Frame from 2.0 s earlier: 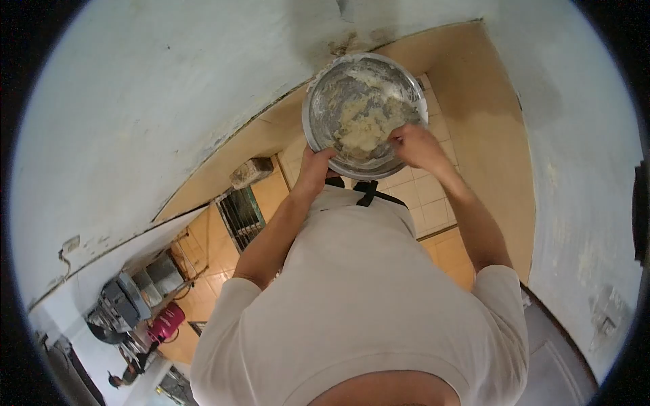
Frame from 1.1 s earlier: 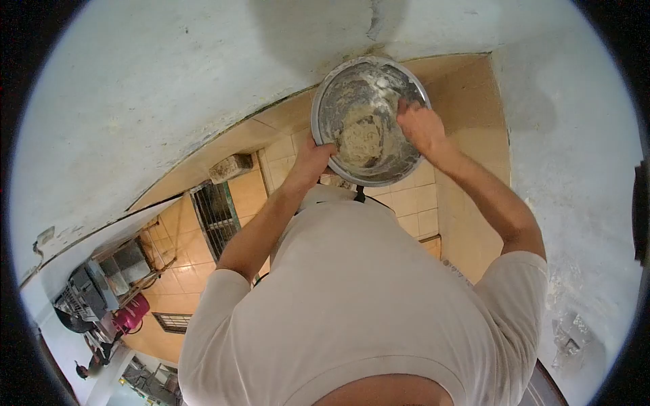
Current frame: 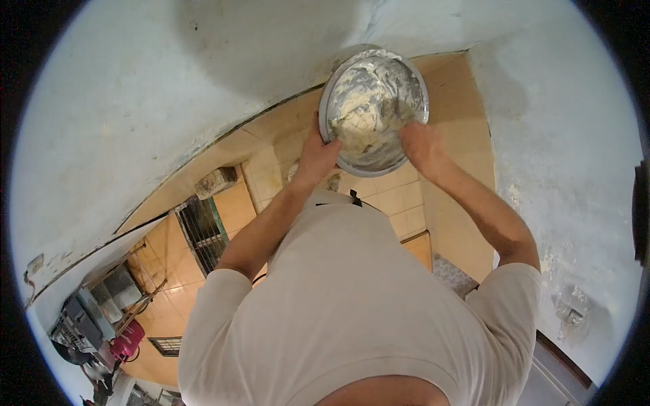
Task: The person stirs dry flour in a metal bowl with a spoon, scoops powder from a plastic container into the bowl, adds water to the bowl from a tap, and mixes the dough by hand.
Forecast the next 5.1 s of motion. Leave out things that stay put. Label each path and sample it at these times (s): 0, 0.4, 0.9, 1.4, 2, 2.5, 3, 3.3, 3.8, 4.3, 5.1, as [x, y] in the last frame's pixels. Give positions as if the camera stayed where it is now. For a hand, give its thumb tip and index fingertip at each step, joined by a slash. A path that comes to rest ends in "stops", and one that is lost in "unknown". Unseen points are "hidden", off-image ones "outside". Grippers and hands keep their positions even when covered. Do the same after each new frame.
metal mixing bowl: [374, 113] [374, 112] [376, 110] [373, 108] [377, 111] [376, 111] [377, 113] [369, 106] [372, 109] [358, 118] [349, 130]
metal spoon: [394, 122] [392, 126] [391, 138] [360, 87] [347, 117] [370, 101] [359, 112] [381, 93] [385, 99] [373, 141] [351, 158]
left hand: [338, 140]/[321, 110] [339, 140]/[324, 109] [342, 139]/[326, 108] [335, 139]/[331, 124] [339, 138]/[336, 126] [334, 139]/[329, 125] [335, 139]/[332, 129] [329, 138]/[325, 125] [332, 139]/[329, 126] [323, 147]/[320, 138] [320, 154]/[316, 147]
right hand: [406, 136]/[407, 134] [404, 141]/[404, 141] [400, 147]/[402, 146] [369, 87]/[372, 88] [366, 127]/[365, 124] [388, 113]/[379, 106] [376, 123]/[376, 123] [398, 112]/[389, 96] [400, 114]/[393, 101] [394, 149]/[385, 143] [369, 163]/[368, 160]

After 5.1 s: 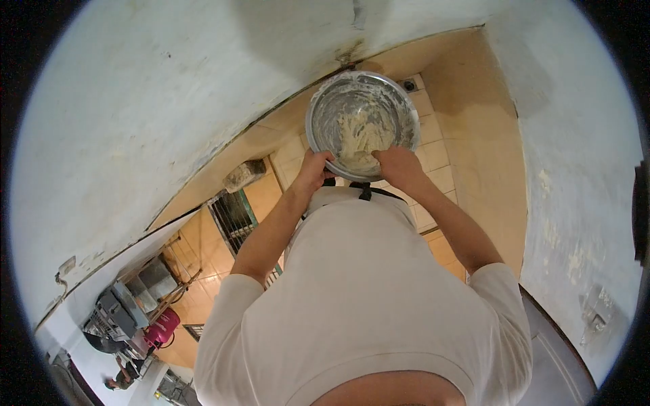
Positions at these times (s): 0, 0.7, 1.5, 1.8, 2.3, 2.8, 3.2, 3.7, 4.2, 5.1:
metal mixing bowl: [363, 126] [354, 131] [359, 109] [360, 107] [360, 105] [361, 106] [362, 106] [362, 106] [364, 116] [390, 139]
metal spoon: [368, 155] [368, 152] [373, 142] [373, 142] [373, 142] [373, 142] [373, 142] [373, 142] [373, 141] [422, 133]
small water tap handle: [347, 66] [347, 66] [346, 61] [341, 58] [341, 58] [336, 54] [335, 53] [335, 52] [344, 61] [344, 61]
left hand: [331, 155]/[330, 146] [328, 159]/[326, 150] [333, 134]/[330, 126] [333, 132]/[330, 125] [333, 130]/[329, 122] [333, 130]/[331, 123] [334, 130]/[331, 123] [334, 131]/[331, 125] [338, 143]/[331, 132] [357, 177]/[349, 157]
right hand: [383, 162]/[383, 159] [376, 165]/[380, 162] [351, 74]/[343, 64] [352, 63]/[342, 63] [356, 68]/[347, 66] [347, 68]/[350, 66] [349, 70]/[348, 68] [353, 70]/[350, 66] [368, 151]/[384, 147] [429, 159]/[436, 166]

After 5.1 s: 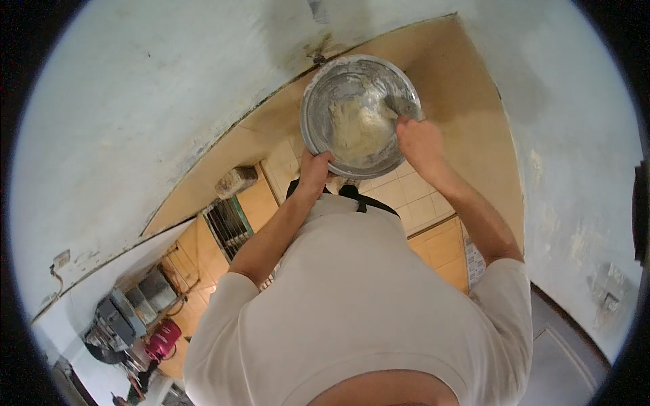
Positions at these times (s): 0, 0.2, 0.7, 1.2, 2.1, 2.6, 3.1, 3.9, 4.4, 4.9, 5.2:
metal mixing bowl: [362, 117] [356, 113] [323, 138] [325, 145] [328, 148] [330, 142] [326, 147] stops
metal spoon: [394, 110] [384, 146] [344, 163] [371, 156] [376, 162] [360, 150] [351, 152] [364, 134] [364, 124] [356, 131] [362, 127]
left hand: [332, 155]/[325, 139] [323, 153]/[316, 134] [279, 175]/[288, 159] [283, 184]/[292, 167] [296, 191]/[299, 178] [295, 191]/[295, 170] [293, 192]/[290, 175] [292, 193]/[291, 177] [293, 200]/[284, 181] [294, 198]/[289, 180] [293, 200]/[290, 181]
right hand: [401, 129]/[409, 137] [390, 154]/[397, 158] [342, 183]/[347, 177] [376, 190]/[379, 192] [381, 183]/[384, 183] [371, 174]/[375, 177] [359, 173]/[364, 176] [369, 159]/[375, 162] [372, 147]/[375, 137] [363, 163]/[365, 148] [368, 157]/[367, 135]

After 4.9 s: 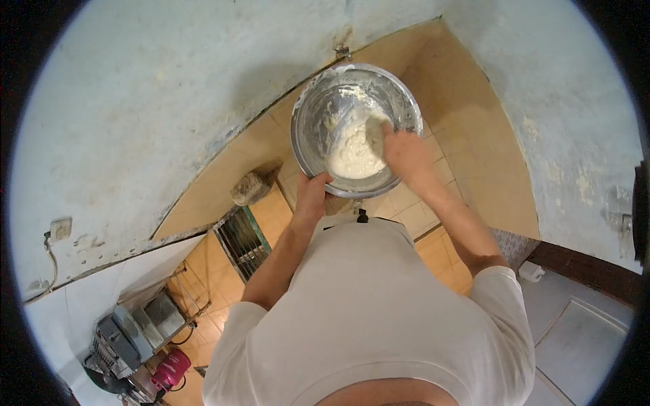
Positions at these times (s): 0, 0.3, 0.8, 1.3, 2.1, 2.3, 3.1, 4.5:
metal spoon: [379, 122] [384, 118] [368, 112] [360, 119] [351, 135] [366, 117] [372, 116] [374, 111]
right hand: [390, 142]/[389, 131] [394, 135]/[391, 119] [383, 129]/[378, 117] [379, 134]/[373, 125] [367, 136]/[365, 136] [383, 130]/[378, 119] [378, 134]/[382, 134] [385, 128]/[380, 114]

